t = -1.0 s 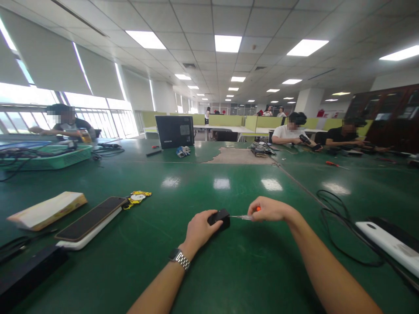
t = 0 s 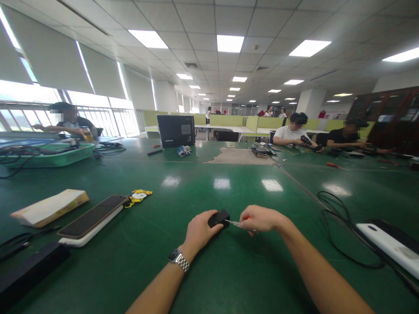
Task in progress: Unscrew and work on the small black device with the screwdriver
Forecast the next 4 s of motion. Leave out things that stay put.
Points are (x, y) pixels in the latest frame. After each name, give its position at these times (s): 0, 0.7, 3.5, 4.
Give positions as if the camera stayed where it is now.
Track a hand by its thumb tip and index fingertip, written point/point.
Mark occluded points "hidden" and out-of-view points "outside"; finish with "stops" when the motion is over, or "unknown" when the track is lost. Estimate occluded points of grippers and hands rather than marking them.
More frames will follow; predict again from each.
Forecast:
small black power adapter: (37, 265) (37, 265) (179, 222) (238, 233)
red and black screwdriver: (249, 219) (234, 226) (272, 202) (252, 206)
clear tester screwdriver: (238, 224) (232, 234) hidden (283, 206)
left hand: (221, 225)/(217, 213) (221, 225)/(218, 209) (182, 239)/(185, 241) (231, 246)/(231, 252)
right hand: (243, 227)/(246, 235) (230, 237)/(231, 233) (268, 174)/(263, 182) (249, 179)/(250, 189)

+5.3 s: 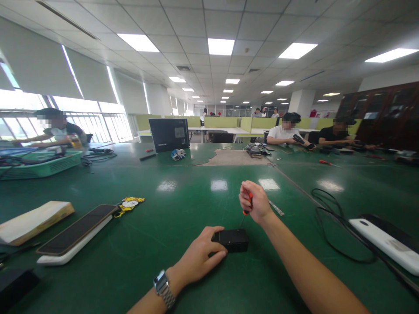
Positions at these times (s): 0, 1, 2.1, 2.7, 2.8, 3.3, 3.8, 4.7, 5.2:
red and black screwdriver: (247, 209) (246, 208) (241, 208) (245, 206) (245, 207) (235, 220) (235, 214) (233, 214) (231, 215)
left hand: (225, 255)/(229, 256) (220, 249)/(225, 234) (229, 245)/(232, 236) (226, 244)/(235, 244) (226, 244)/(233, 244) (226, 244)/(230, 246) (227, 244)/(231, 243) stops
right hand: (245, 182)/(246, 191) (243, 182)/(247, 195) (236, 187)/(237, 195) (241, 182)/(244, 192) (244, 181)/(246, 192) (233, 192)/(237, 205) (230, 196)/(232, 203) (232, 195)/(230, 205) (230, 194)/(225, 203)

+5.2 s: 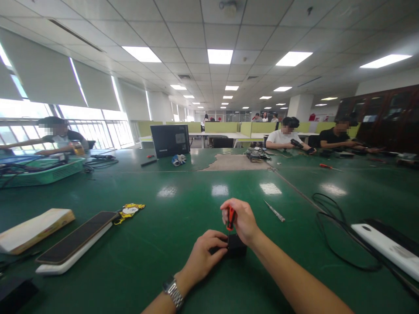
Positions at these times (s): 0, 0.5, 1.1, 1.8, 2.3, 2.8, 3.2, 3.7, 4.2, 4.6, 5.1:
right hand: (229, 200)/(224, 209) (226, 201)/(222, 209) (225, 201)/(220, 206) (233, 201)/(232, 210) (230, 202)/(231, 211) (226, 202)/(224, 209) (226, 202)/(224, 202) stops

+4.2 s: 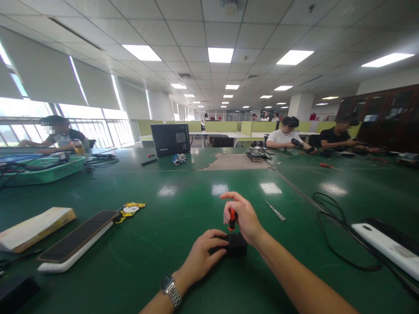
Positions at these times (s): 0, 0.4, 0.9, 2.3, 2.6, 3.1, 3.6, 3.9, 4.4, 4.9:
small black power adapter: (231, 244) (231, 244) (231, 243) (231, 244) (231, 244) (227, 242) (216, 232) stops
red and black screwdriver: (232, 222) (231, 221) (231, 223) (232, 222) (231, 223) (274, 187) (267, 196) (262, 202) (254, 213) (254, 213)
clear tester screwdriver: (276, 212) (276, 212) (276, 212) (276, 212) (276, 212) (276, 212) (275, 211) (271, 208) (237, 223) (237, 222)
left hand: (225, 250)/(231, 245) (225, 251)/(231, 245) (225, 251)/(231, 246) (226, 250)/(231, 245) (226, 250)/(231, 245) (223, 248)/(228, 239) (213, 231)/(213, 228) stops
right hand: (228, 204)/(222, 198) (228, 203)/(225, 198) (225, 203)/(224, 199) (225, 202)/(225, 201) (225, 203)/(225, 205) (262, 186)/(265, 188) (273, 212)/(276, 212) (272, 213)/(274, 216) (249, 225)/(249, 225) (247, 224)/(249, 223)

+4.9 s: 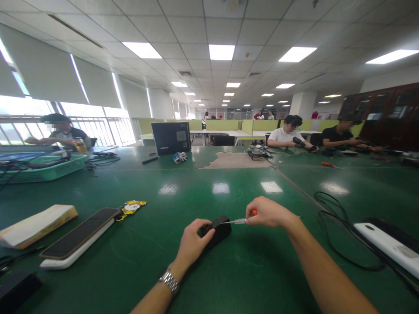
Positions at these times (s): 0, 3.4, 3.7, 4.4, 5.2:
small black power adapter: (215, 231) (32, 280) stops
small black power adapter: (18, 288) hidden hidden (233, 252) (232, 254)
red and black screwdriver: (255, 212) hidden (269, 205) (248, 218) (244, 220)
clear tester screwdriver: (238, 222) (272, 207) stops
right hand: (248, 223)/(250, 222) (272, 206)/(278, 206) (256, 179)/(254, 185) (239, 189)/(241, 198) (241, 193)/(241, 202)

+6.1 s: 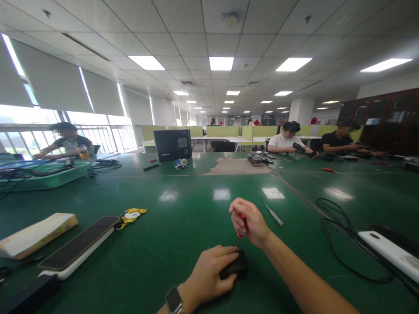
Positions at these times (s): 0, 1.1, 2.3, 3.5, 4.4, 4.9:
red and black screwdriver: (241, 231) (248, 220) (239, 225) (236, 228) (235, 227) (239, 231)
left hand: (232, 278)/(243, 258) (232, 275)/(239, 257) (227, 274)/(228, 254) (228, 271)/(227, 250) stops
right hand: (234, 206)/(232, 212) (242, 201)/(243, 219) (234, 203)/(231, 207) (232, 206)/(230, 200) (229, 209)/(228, 207) (231, 209)/(228, 214)

